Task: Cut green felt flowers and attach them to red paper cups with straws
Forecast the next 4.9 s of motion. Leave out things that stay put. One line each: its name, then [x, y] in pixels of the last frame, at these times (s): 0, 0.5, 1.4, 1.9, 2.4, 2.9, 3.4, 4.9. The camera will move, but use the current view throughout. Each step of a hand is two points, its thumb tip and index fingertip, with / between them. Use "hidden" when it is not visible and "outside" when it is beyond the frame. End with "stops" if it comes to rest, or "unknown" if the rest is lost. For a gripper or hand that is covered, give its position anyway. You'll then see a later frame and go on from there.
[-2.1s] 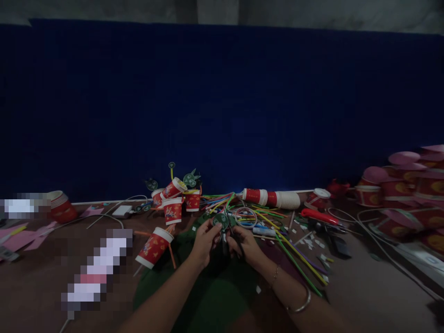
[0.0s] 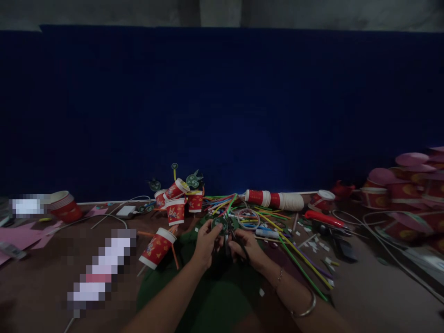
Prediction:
black-handled scissors: [230, 238] [231, 238] [236, 232] [242, 225] [235, 232] [230, 237] stops
left hand: [224, 224]/[219, 227] [224, 225]/[218, 229] [229, 228]/[225, 230] [229, 230]/[221, 236] [230, 230]/[227, 231] [224, 225]/[220, 227] stops
right hand: [228, 244]/[230, 245] [228, 245]/[231, 246] [232, 234]/[235, 236] [237, 228]/[239, 232] [231, 235]/[236, 238] [228, 243]/[231, 244] stops

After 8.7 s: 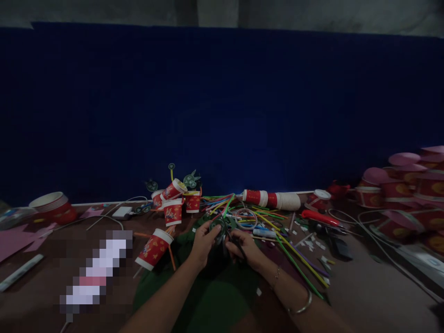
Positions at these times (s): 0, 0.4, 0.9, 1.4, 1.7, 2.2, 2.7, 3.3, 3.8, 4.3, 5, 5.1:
left hand: [223, 226]/[221, 227] [221, 226]/[219, 227] [221, 226]/[219, 230] [221, 226]/[219, 228] [222, 227]/[220, 228] [222, 227]/[219, 229] [223, 228]/[218, 229] [223, 231]/[218, 233] [228, 234]/[225, 236] [227, 233]/[221, 235] [226, 229]/[223, 229] [224, 228]/[221, 228]
right hand: [225, 245]/[229, 246] [223, 245]/[229, 247] [224, 244]/[229, 247] [223, 247]/[228, 247] [224, 247]/[229, 248] [223, 248]/[228, 247] [224, 249]/[229, 248] [226, 248]/[230, 249] [230, 236]/[232, 239] [229, 236]/[235, 239] [228, 236]/[232, 237] [226, 238]/[230, 239]

